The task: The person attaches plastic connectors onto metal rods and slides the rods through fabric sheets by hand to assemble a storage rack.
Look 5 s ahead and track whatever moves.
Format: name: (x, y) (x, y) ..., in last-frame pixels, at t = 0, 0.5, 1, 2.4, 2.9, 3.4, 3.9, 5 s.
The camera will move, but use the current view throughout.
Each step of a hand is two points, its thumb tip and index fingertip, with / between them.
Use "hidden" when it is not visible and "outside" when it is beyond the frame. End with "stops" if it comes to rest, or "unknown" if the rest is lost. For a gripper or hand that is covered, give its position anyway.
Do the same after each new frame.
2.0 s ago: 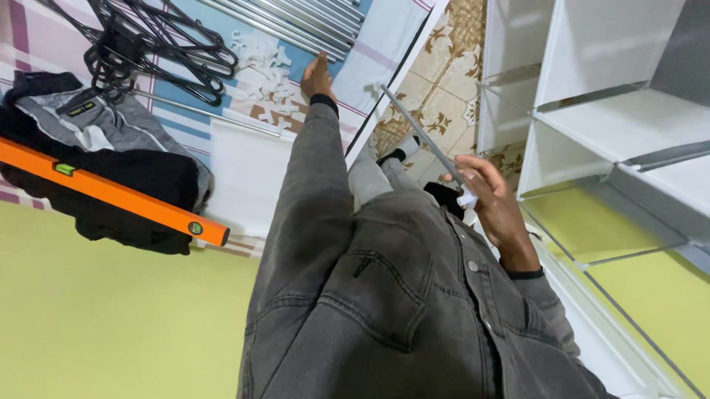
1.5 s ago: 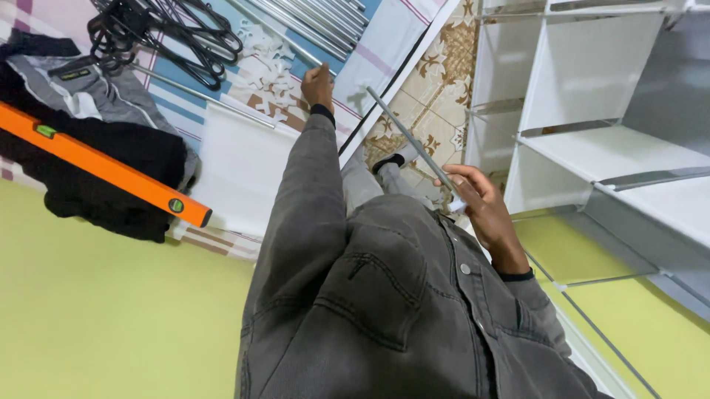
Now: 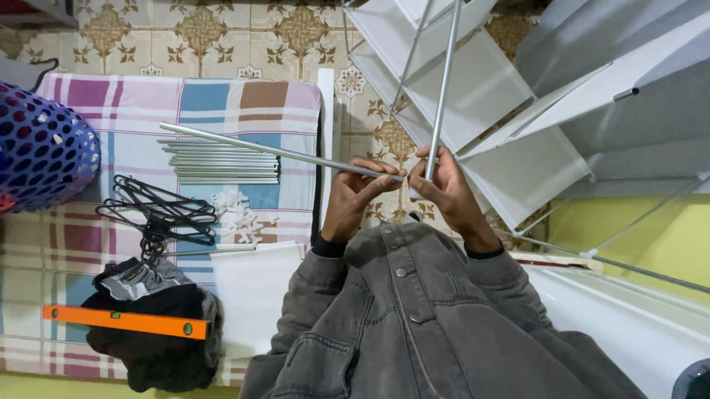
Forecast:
silver metal rod: (446, 83) (457, 80) (482, 95) (493, 98) (476, 77) (490, 96) (487, 89) (379, 127)
silver metal rod: (283, 153) (295, 155) (318, 143) (330, 142) (306, 146) (315, 150) (301, 117) (226, 248)
white plastic connector: (416, 192) (421, 189) (439, 190) (443, 189) (422, 191) (425, 210) (413, 195) (406, 224)
left hand: (386, 180)/(382, 173) (395, 185)/(393, 177) (416, 184)/(414, 175) (424, 185)/(423, 176) (314, 131)/(322, 156) (328, 137)/(333, 166) (311, 140)/(343, 145) (409, 172)/(418, 177)
right hand: (415, 180)/(418, 155) (420, 172)/(427, 150) (441, 170)/(448, 151) (450, 164)/(456, 157) (424, 167)/(430, 161) (426, 169)/(424, 164) (419, 154)/(416, 150) (381, 184)/(373, 186)

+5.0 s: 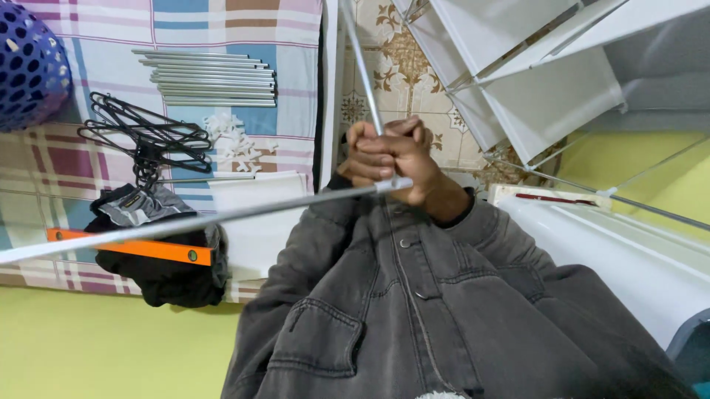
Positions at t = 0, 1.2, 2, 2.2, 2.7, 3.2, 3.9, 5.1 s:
silver metal rod: (362, 67) (302, 56) (418, 18) (425, 23) (425, 31) (419, 26) (385, 42) (392, 58)
silver metal rod: (189, 224) hidden (326, 77) (319, 80) (303, 97) (302, 104) (267, 89) (370, 7)
white plastic connector: (394, 184) hidden (376, 116) (379, 117) (380, 130) (379, 127) (345, 128) hidden
left hand: (396, 117)/(407, 122) (423, 162)/(419, 148) (453, 167)/(454, 156) (456, 172)/(453, 157) (459, 166)/(442, 164) (325, 113)/(352, 108) (304, 107)/(319, 106) (391, 117)/(387, 113)
right hand: (365, 138)/(356, 141) (360, 114)/(361, 100) (386, 63)/(376, 70) (390, 64)/(381, 72) (402, 74)/(390, 83) (397, 73)/(386, 83) (341, 129)/(339, 117) (383, 151)/(386, 126)

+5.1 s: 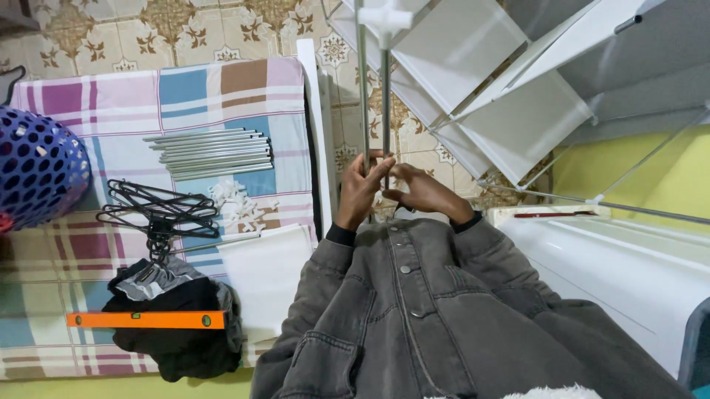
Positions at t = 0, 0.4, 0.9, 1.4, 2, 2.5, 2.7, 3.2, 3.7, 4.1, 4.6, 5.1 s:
silver metal rod: (385, 111) (404, 148) (397, 149) (363, 165) (319, 156) (316, 163) (260, 192) (266, 151) (303, 179) (310, 192) (330, 179) (278, 196)
silver metal rod: (363, 72) (393, 83) (324, 80) (324, 137) (286, 167) (276, 175) (223, 216) (244, 165) (250, 202) (256, 225) (279, 167) (232, 223)
white plastic connector: hidden hidden hidden hidden hidden hidden hidden hidden (278, 133) (281, 152) (327, 124) (305, 174)
white plastic cross connector: (385, 21) (458, 98) (459, 118) (385, 201) (398, 192) (383, 191) (403, 197) (386, 134) (342, 100) (292, 140) stops
left hand: (388, 160)/(385, 157) (377, 181)/(373, 177) (349, 167)/(350, 163) (349, 166)/(365, 159) (329, 170)/(340, 165) (313, 172)/(325, 164) (266, 186)/(274, 184) (272, 181)/(281, 175) (299, 220)/(320, 223) (315, 232)/(334, 237) (306, 199)/(317, 209) (267, 203)/(271, 190)
right hand: (385, 191)/(387, 169) (463, 127)/(446, 89) (464, 126)/(449, 111) (373, 219)/(359, 209) (373, 223)/(372, 209) (356, 220)/(353, 211) (368, 219)/(367, 206) (362, 131)/(362, 134) (323, 104)/(328, 104) (290, 131)/(292, 134) (314, 125)/(321, 130) (300, 186)/(295, 176)

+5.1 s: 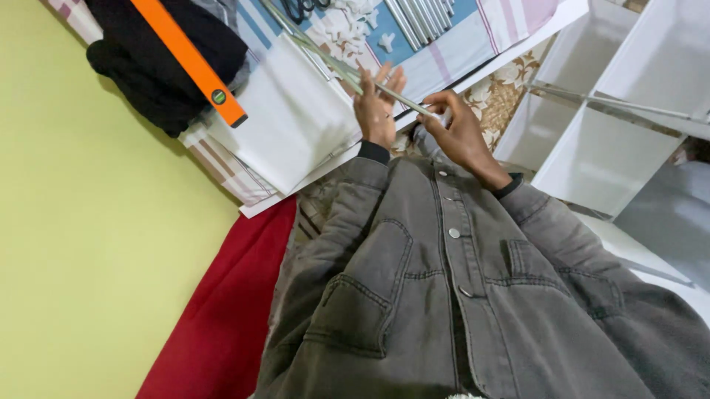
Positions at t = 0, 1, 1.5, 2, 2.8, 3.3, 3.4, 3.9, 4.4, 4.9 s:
silver metal rod: (372, 83) (321, 60) (317, 32) (333, 31) (382, 41) stops
silver metal rod: (311, 47) (294, 50) (301, 31) (309, 35) (465, 10) (606, 97) (613, 111) (620, 170) (585, 199) (599, 222)
white plastic connector: (442, 116) (420, 82) (379, 14) hidden hidden hidden hidden hidden hidden hidden
white plastic connector: hidden hidden hidden hidden hidden hidden hidden (508, 150) (516, 140) (531, 149)
left hand: (362, 77)/(373, 69) (344, 71)/(343, 67) (321, 34)/(320, 34) (318, 24)/(320, 20) (447, 94)/(454, 98) (501, 148)/(522, 114) (500, 156)/(521, 124) (519, 172)/(527, 142) (520, 118)/(522, 143) (547, 126)/(528, 144)
right hand: (425, 119)/(430, 104) (422, 64)/(415, 73) (376, 19)/(381, 7) (382, 7)/(390, 15) (447, 111)/(446, 101) (557, 139)/(568, 128) (540, 147)/(546, 134) (591, 169)/(595, 155) (558, 188)/(568, 167) (561, 198)/(570, 177)

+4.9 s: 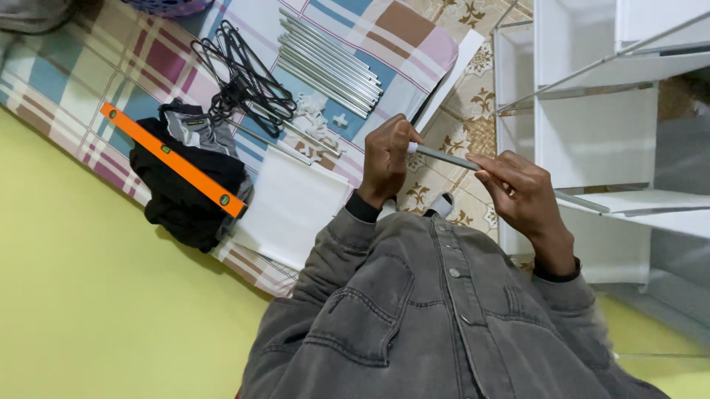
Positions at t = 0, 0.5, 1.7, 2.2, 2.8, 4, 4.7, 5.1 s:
silver metal rod: (510, 180) (532, 173) (542, 153) (535, 133) (493, 31) (446, 46) (427, 33) (431, 2)
silver metal rod: hidden hidden hidden hidden hidden (330, 68) (295, 82) (292, 85)
white plastic connector: (412, 147) (415, 149) (421, 174) hidden hidden (433, 136) hidden hidden
left hand: (403, 124)/(414, 145) (408, 125)/(407, 146) (406, 103)/(449, 128) (443, 166)/(441, 163) (443, 139)/(451, 141) (352, 75)/(349, 79) (343, 112)/(341, 115) (339, 120)/(340, 124)
right hand: (476, 175)/(471, 155) (476, 164)/(471, 153) (459, 174)/(473, 167) (451, 168)/(460, 139) (459, 163)/(454, 151) (435, 111)/(437, 126) (425, 106)/(429, 123) (423, 97)/(426, 110)

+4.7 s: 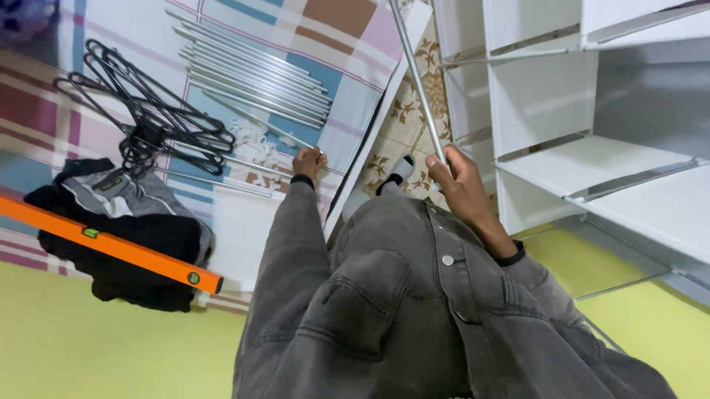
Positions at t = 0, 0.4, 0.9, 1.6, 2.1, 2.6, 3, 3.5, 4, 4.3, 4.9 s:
silver metal rod: (415, 75) (421, 52) (491, 60) (493, 74) (536, 82) (525, 95) (529, 103) (534, 101) (563, 91) (562, 119) (555, 133)
silver metal rod: (261, 122) (263, 138) (323, 129) (344, 168) (346, 156) (338, 172) (339, 180) (335, 184) (334, 155) (333, 168) (328, 166)
white plastic connector: hidden hidden hidden (461, 189) (477, 191) (492, 190) (492, 193) (491, 190) (480, 206) (474, 226) (471, 222)
left hand: (321, 140)/(319, 142) (324, 160)/(325, 161) (432, 185)/(433, 172) (451, 194)/(447, 180) (462, 192)/(462, 178) (470, 198)/(472, 182) (470, 199)/(472, 183) (477, 197)/(479, 180) (301, 121)/(321, 141) (302, 133)/(318, 164) (314, 138)/(327, 170)
right hand: (430, 159)/(435, 173) (430, 157)/(432, 164) (461, 158)/(459, 162) (469, 162)/(460, 161) (498, 162)/(483, 166) (514, 161)/(493, 168) (514, 165)/(494, 176) (515, 162)/(493, 171) (502, 180)/(489, 187) (502, 161)/(495, 186) (501, 161)/(494, 190)

